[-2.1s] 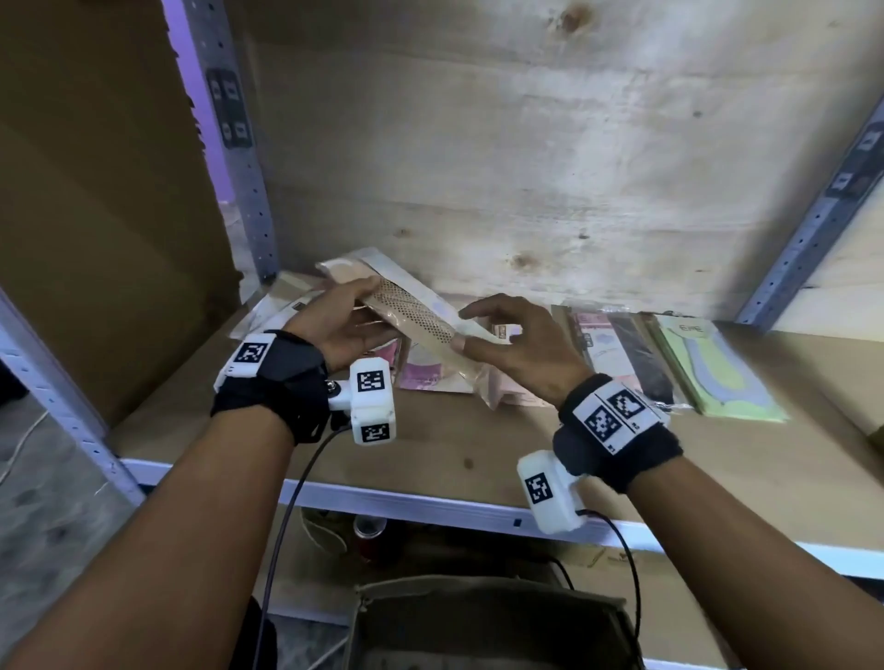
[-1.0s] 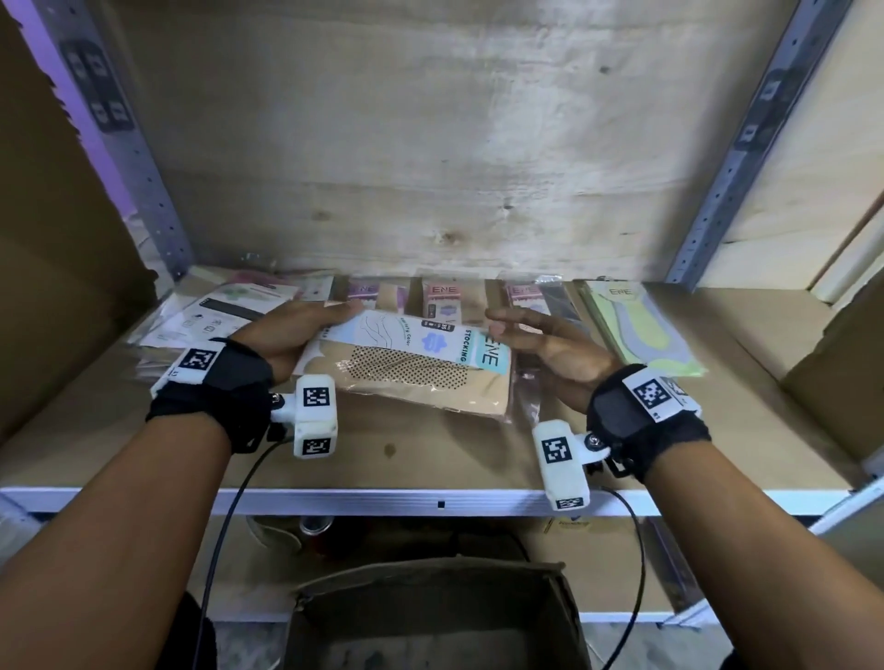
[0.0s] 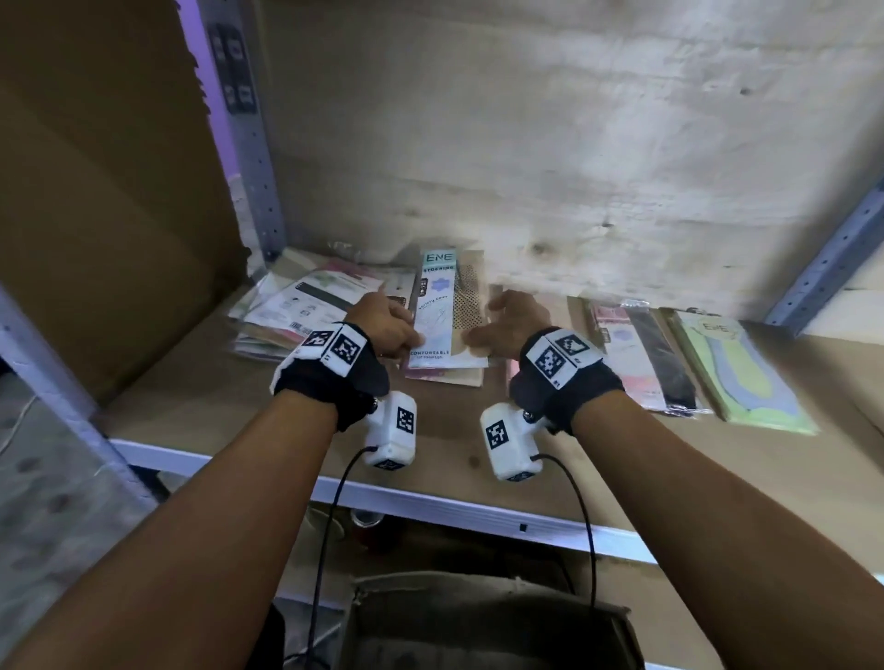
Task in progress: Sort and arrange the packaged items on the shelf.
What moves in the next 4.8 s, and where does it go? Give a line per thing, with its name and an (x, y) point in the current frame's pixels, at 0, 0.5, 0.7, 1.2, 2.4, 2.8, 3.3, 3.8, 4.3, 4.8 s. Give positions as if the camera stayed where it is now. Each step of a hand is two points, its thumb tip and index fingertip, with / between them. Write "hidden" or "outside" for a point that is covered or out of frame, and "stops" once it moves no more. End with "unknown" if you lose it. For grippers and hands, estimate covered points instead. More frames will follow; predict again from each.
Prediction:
beige fishnet stocking pack with blue label: (449, 309) (440, 324) (442, 325) (441, 326) (440, 355) stops
beige stocking pack with pink label: (312, 303) (312, 303) (312, 303) (312, 303) (366, 302) (414, 277) (501, 326) (532, 365) (532, 398) (529, 397)
left hand: (424, 346)/(419, 333) (423, 351)/(417, 345) (421, 353)/(417, 344) (409, 343)/(411, 334) (343, 266)/(341, 291) (394, 251)/(406, 266) (457, 301)/(468, 298) (470, 285)/(471, 287) (450, 275)/(440, 317) (464, 283)/(451, 323)
right hand: (462, 336)/(490, 309) (457, 360)/(481, 342) (451, 368)/(476, 349) (463, 357)/(478, 335) (406, 316)/(403, 315) (448, 325)/(445, 301) (566, 321)/(567, 329) (562, 375)/(547, 366) (573, 409)/(559, 389) (584, 416)/(566, 399)

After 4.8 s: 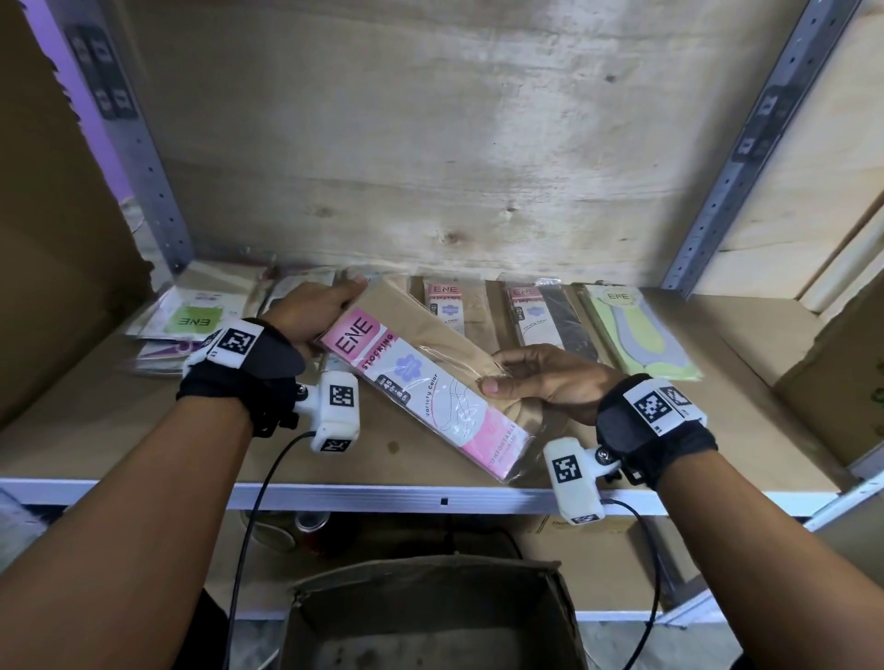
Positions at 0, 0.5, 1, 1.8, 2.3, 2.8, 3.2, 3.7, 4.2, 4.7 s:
beige stocking pack with pink label: (431, 377) (438, 342) (401, 314) (377, 308) (383, 315) (395, 303) (417, 295) (450, 295) (459, 321) (461, 322)
left hand: (369, 275)/(363, 316) (338, 246)/(369, 291) (399, 311)/(403, 310) (372, 309)/(380, 309) (378, 319)/(381, 320) (402, 334)/(409, 337) (414, 349)/(416, 337) (442, 338)/(428, 332) (449, 349)/(429, 333) (439, 354)/(423, 335)
right hand: (487, 389)/(472, 375) (476, 355)/(465, 347) (457, 335)/(445, 340) (453, 358)/(451, 349) (443, 345)/(428, 353) (449, 355)/(452, 341) (461, 347)/(467, 336) (485, 341)/(492, 330) (489, 358)/(505, 331) (490, 358)/(499, 337)

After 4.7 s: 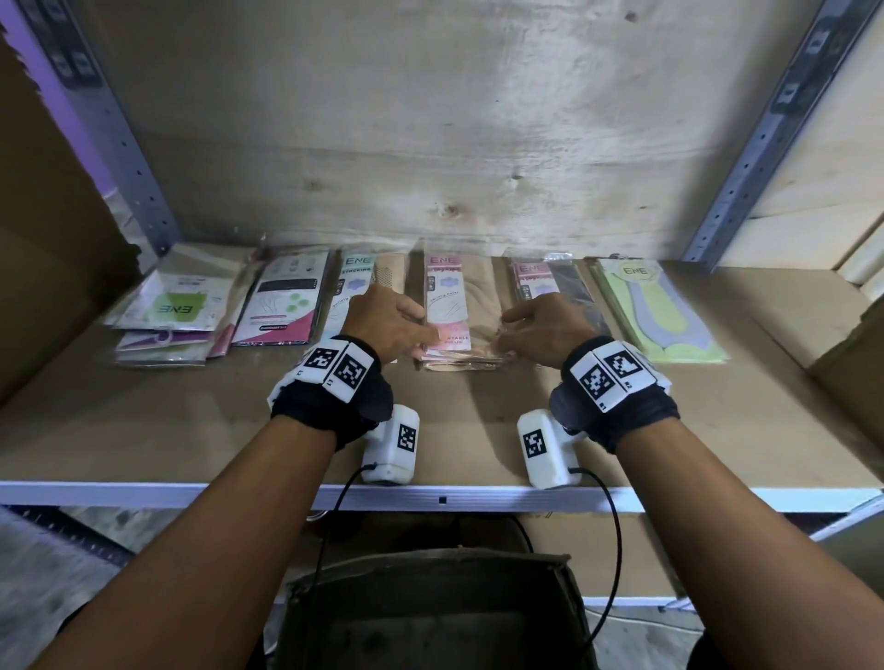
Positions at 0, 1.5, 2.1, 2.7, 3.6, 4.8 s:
black stocking pack with pink label: (283, 297) (283, 297) (283, 297) (254, 308) (383, 229) (462, 325)
left hand: (438, 340)/(421, 319) (212, 277)/(217, 284) (197, 262)/(206, 270) (188, 269)/(193, 276) (344, 250)/(335, 258) (398, 244)/(397, 254)
right hand: (494, 343)/(504, 319) (345, 295)/(336, 299) (283, 276)/(288, 278) (280, 297)/(285, 295) (441, 243)/(428, 238) (490, 331)/(475, 306)

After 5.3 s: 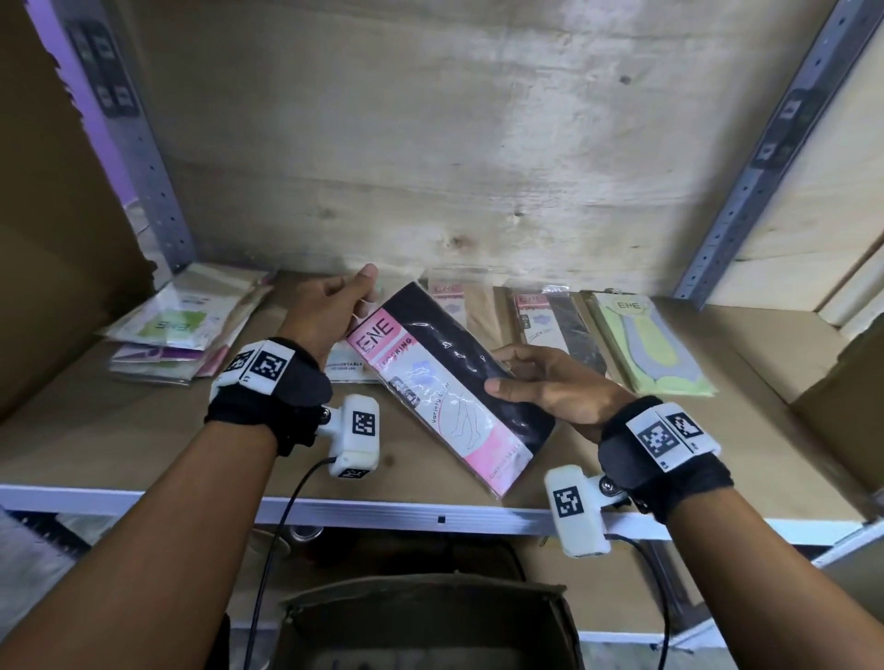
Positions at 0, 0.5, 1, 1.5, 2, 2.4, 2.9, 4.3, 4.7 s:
black stocking pack with pink label: (450, 385) (446, 382) (493, 309) (535, 295) (566, 324) (565, 334) (563, 326) stops
green pack of pink foot socks: (188, 307) (188, 307) (188, 307) (188, 307) (188, 307) (188, 307) (188, 307) (216, 310) (226, 313)
left hand: (374, 267)/(375, 300) (359, 271)/(358, 305) (465, 303)/(460, 314) (523, 331)/(509, 310) (562, 348)/(535, 331) (557, 352)/(527, 331) (558, 347)/(526, 324) (172, 293)/(164, 298) (178, 302)/(158, 294)
right hand: (487, 387)/(478, 367) (492, 376)/(488, 366) (534, 333)/(528, 322) (570, 340)/(558, 314) (597, 348)/(599, 344) (598, 356)/(596, 349) (596, 352)/(612, 336) (280, 323)/(273, 319) (228, 332)/(233, 330)

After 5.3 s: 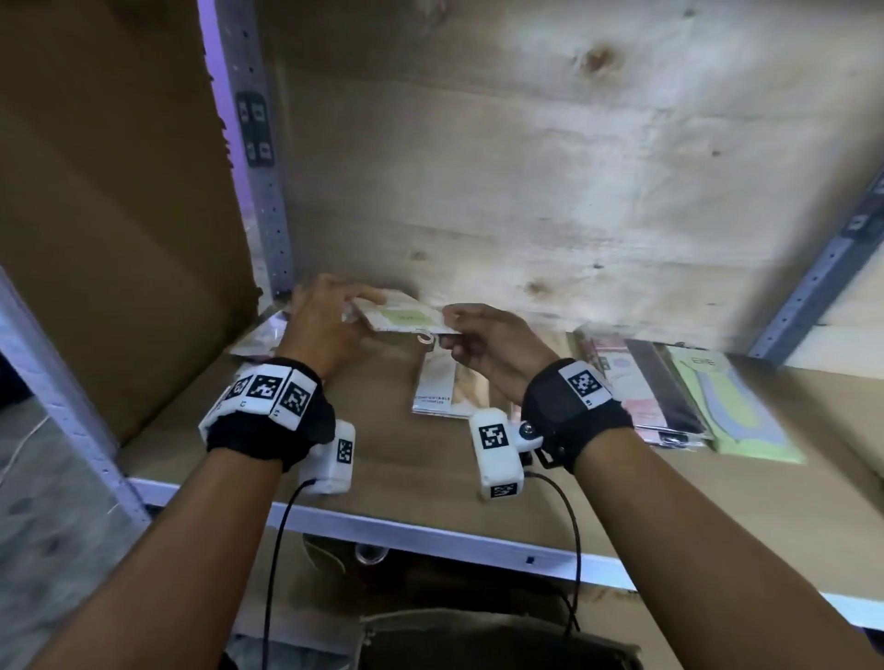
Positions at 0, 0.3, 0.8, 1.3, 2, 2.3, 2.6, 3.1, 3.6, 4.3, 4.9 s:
green pack of pink foot socks: (403, 314) (488, 278) (542, 354) (540, 403) (565, 406) (612, 369) (661, 362) (729, 366) (728, 399) (723, 392) (723, 392)
left hand: (373, 325)/(383, 298) (474, 270)/(453, 291) (545, 322)/(536, 332) (495, 308)/(483, 315) (507, 321)/(516, 343) (615, 405)/(609, 385) (649, 382)/(628, 362) (728, 381)/(697, 358) (710, 383)/(695, 372) (722, 386)/(715, 375) (596, 322)/(590, 329)
right hand: (451, 319)/(444, 314) (579, 251)/(562, 283) (565, 386)/(565, 370) (584, 426)/(567, 405) (627, 431)/(607, 411) (658, 402)/(646, 400) (710, 399)/(708, 381) (794, 407)/(791, 400) (790, 419)/(776, 430) (800, 424)/(785, 416) (686, 387)/(686, 388)

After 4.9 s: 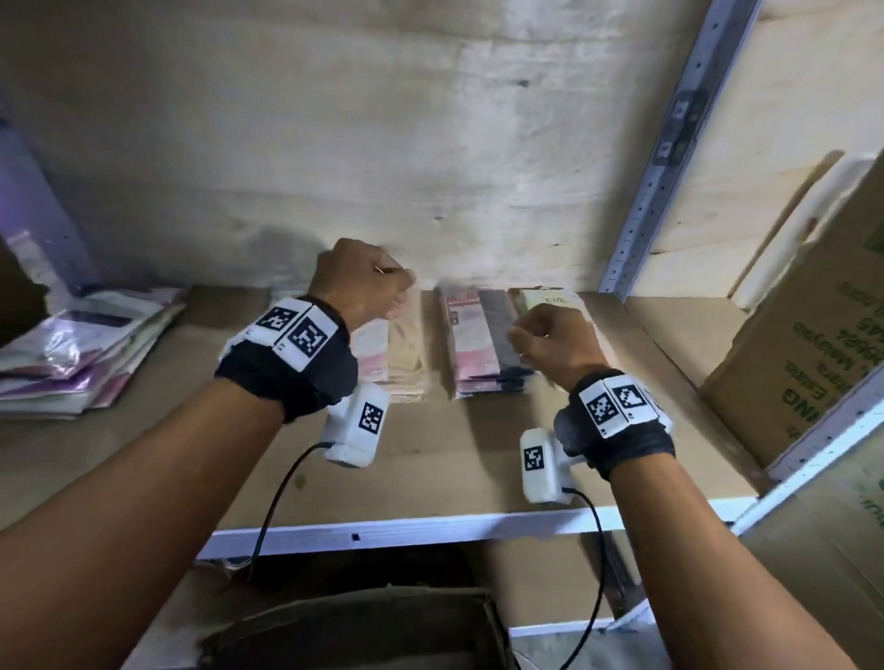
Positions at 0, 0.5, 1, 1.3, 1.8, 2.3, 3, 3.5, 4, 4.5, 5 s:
black stocking pack with pink label: (76, 332) (76, 332) (50, 332) (68, 345) (144, 308) (272, 325) (357, 393) (362, 407) (359, 408) (391, 335) (407, 319)
left hand: (409, 276)/(404, 285) (70, 305)/(92, 321) (7, 353)/(27, 361) (37, 373)/(45, 338) (133, 259)/(169, 295) (244, 316)/(255, 311) (288, 282)/(288, 292) (282, 305)/(267, 333) (283, 293)/(261, 345) (358, 323)/(374, 362) (390, 357)/(387, 351)
right hand: (510, 331)/(511, 332) (237, 333)/(239, 342) (85, 348)/(94, 365) (119, 371)/(138, 367) (232, 348)/(225, 323) (358, 317)/(361, 306) (403, 406)/(389, 376) (420, 412)/(409, 380) (428, 411)/(415, 385) (445, 361)/(440, 343) (441, 345)/(454, 332)

